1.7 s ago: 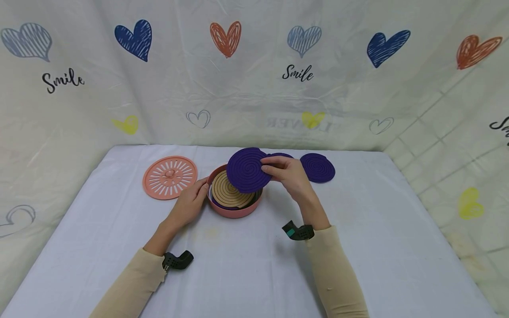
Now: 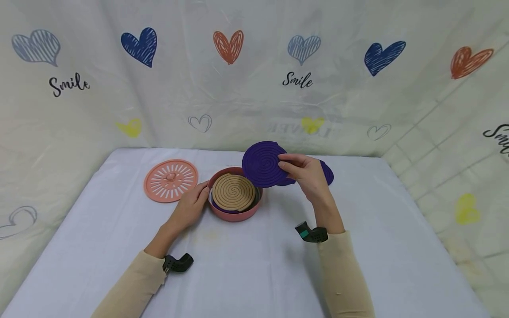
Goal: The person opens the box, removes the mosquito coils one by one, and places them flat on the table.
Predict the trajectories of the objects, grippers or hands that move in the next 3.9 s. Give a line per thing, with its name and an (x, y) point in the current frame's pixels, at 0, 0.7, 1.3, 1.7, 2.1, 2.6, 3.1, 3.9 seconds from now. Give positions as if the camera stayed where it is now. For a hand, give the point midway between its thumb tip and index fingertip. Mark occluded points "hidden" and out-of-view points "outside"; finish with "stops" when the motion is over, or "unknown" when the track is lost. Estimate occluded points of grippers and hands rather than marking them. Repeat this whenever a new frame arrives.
purple mosquito coil: (266, 164) (279, 164) (289, 162) (298, 160) (305, 158) (316, 155) (326, 154) (335, 155)
right hand: (287, 161) (300, 162) (309, 159) (318, 157) (325, 156) (337, 156) (346, 155) (353, 155)

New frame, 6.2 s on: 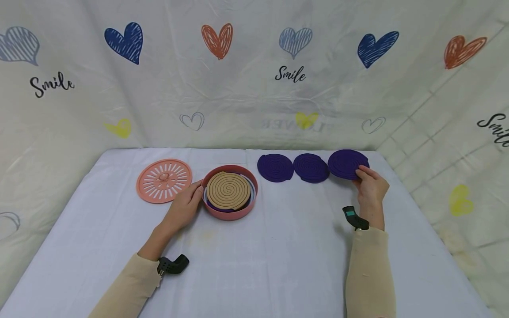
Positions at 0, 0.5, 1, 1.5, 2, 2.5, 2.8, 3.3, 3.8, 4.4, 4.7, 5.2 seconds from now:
right hand: (364, 166) (365, 168) (365, 170) (369, 171) (373, 174) (370, 175) (372, 175) (371, 177) (375, 174) (376, 169) (376, 166) (376, 162)

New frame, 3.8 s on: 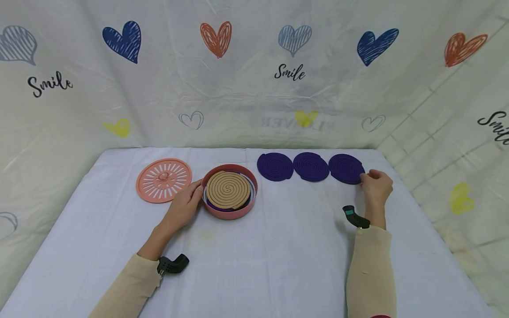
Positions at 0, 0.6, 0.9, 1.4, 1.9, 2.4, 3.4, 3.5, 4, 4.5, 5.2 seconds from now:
right hand: (375, 173) (376, 168) (376, 165) (376, 160) (372, 155) (368, 152) (360, 146) (360, 146) (358, 145) (355, 143) (347, 141)

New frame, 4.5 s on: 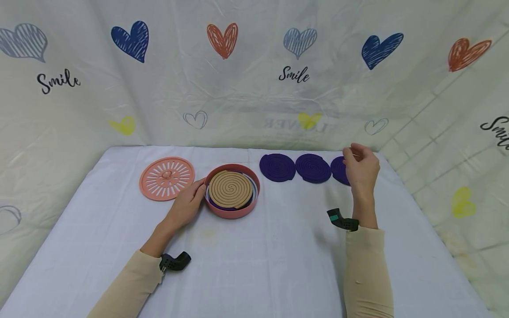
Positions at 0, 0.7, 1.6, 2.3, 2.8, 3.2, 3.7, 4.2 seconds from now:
right hand: (357, 145) (350, 143) (330, 144) (313, 146) (302, 150) (292, 154) (280, 160) (270, 166)

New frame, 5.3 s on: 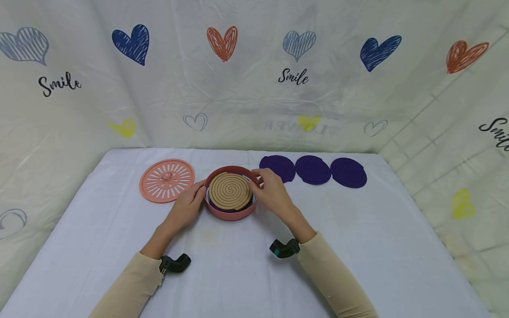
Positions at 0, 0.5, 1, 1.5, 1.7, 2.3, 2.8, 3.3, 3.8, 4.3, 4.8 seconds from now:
right hand: (257, 178) (252, 181) (251, 185) (252, 186) (252, 186) (249, 185) (248, 185) (247, 186) (245, 188) stops

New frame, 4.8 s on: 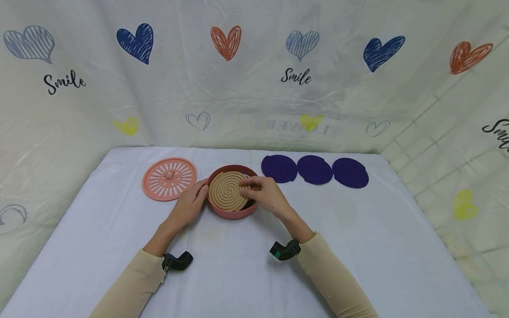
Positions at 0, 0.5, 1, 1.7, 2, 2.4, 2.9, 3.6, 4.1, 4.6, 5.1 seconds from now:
tan mosquito coil: (229, 191) (229, 191) (229, 190) (229, 190) (228, 189) (228, 189) (236, 187) (250, 180) (263, 176) (273, 176) (280, 176)
right hand: (246, 189) (245, 188) (245, 188) (245, 187) (246, 186) (247, 186) (254, 185) (269, 178) (282, 176) (292, 177) (298, 177)

